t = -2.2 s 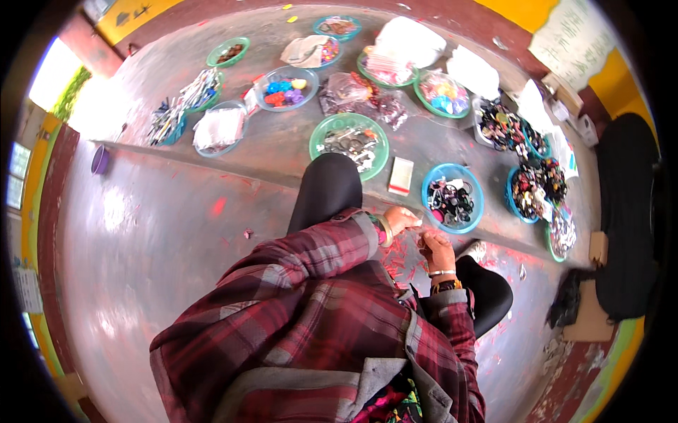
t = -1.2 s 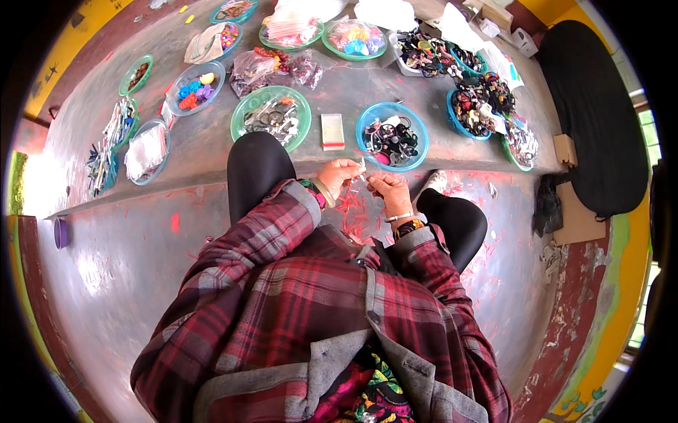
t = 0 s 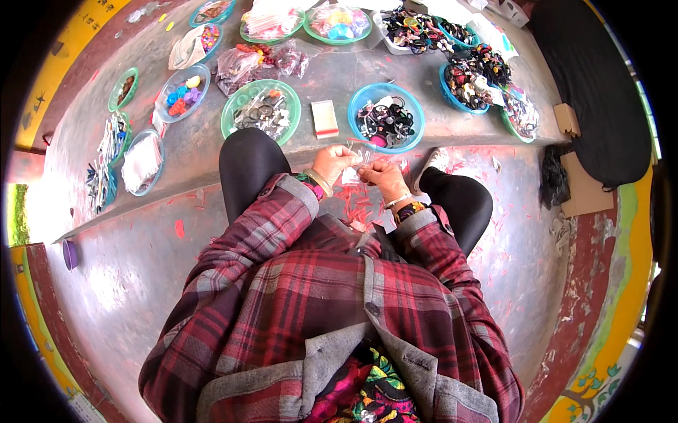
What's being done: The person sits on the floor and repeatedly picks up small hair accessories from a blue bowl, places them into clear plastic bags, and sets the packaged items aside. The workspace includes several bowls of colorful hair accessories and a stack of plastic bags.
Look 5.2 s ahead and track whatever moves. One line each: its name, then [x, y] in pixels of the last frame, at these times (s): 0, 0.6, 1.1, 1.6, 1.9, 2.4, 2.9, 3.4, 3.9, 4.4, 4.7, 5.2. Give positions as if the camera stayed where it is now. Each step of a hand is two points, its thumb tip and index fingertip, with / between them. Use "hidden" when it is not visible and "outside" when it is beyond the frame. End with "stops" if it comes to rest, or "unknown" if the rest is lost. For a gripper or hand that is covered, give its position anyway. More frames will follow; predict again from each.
small clear plastic bag: [354, 169] [368, 167] [366, 168] [367, 163] [367, 159] [361, 161] [352, 156] [350, 149] [357, 148] [357, 164] [362, 162] [362, 167]
left hand: [358, 157]/[357, 158] [365, 162]/[367, 159] [361, 160]/[368, 166] [361, 160]/[363, 161] [362, 159]/[364, 159] [359, 154]/[360, 159] [354, 147]/[355, 154] [359, 154]/[363, 152] [354, 154]/[358, 155] [351, 155]/[355, 156] [360, 168]/[363, 169] [358, 173]/[363, 171]
right hand: [361, 172]/[361, 173] [371, 164]/[379, 165] [375, 162]/[371, 161] [372, 164]/[370, 164] [370, 166]/[371, 164] [365, 170]/[366, 168] [375, 162]/[377, 163] [364, 166]/[366, 157] [369, 167]/[373, 171] [376, 161]/[378, 155] [371, 166]/[370, 156] [369, 168]/[372, 166]

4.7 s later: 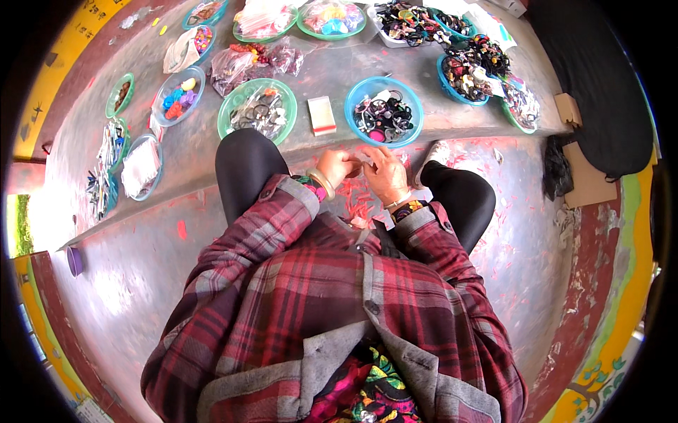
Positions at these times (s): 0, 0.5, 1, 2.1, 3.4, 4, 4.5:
small clear plastic bag: [360, 159] [360, 163] [359, 169] [356, 166] [347, 159] stops
left hand: [358, 165]/[361, 165] [357, 170]/[362, 168] [358, 179]/[366, 168] [352, 162]/[356, 160] stops
right hand: [369, 163]/[368, 152] [367, 164]/[370, 162] [363, 173]/[360, 172] [361, 179]/[360, 173] [365, 125]/[364, 119] [397, 132]/[399, 134] [401, 115]/[400, 113]

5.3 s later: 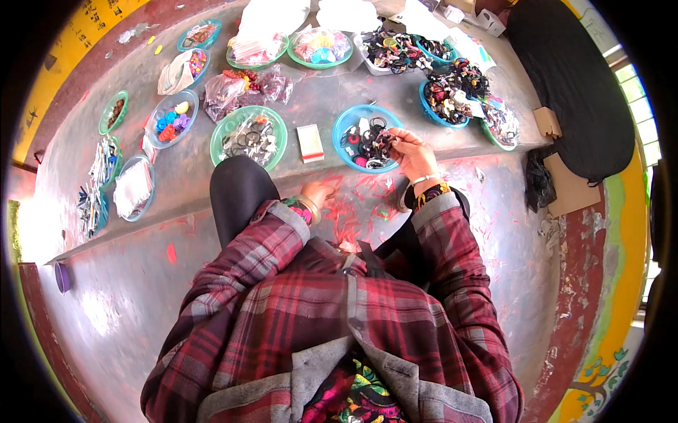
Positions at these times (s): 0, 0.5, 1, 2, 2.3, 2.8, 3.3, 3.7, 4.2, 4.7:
small clear plastic bag: [333, 186] [329, 188] [333, 188] [344, 194] [344, 194] [344, 199] [343, 198] [343, 190] stops
dark hair tie with ornament: [387, 142] [390, 127] [355, 158] [344, 186] [346, 187] [345, 192] [344, 193] stops
right hand: [396, 140]/[392, 131] [398, 122]/[394, 113] [374, 150]/[366, 146] [352, 178]/[349, 176] [354, 181]/[356, 182] [355, 184]/[354, 184] [354, 189]/[353, 188] [355, 179]/[349, 169] [357, 182]/[350, 179] [365, 175]/[353, 169]

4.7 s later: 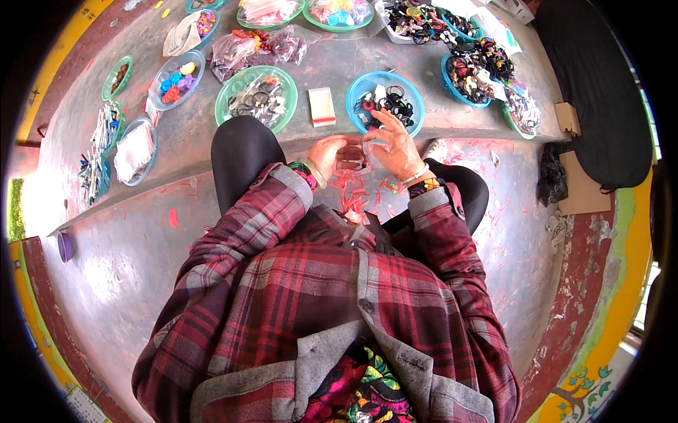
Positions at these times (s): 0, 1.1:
dark hair tie with ornament: [351, 162] [363, 172]
right hand: [379, 145]/[367, 137] [368, 156]/[366, 149]

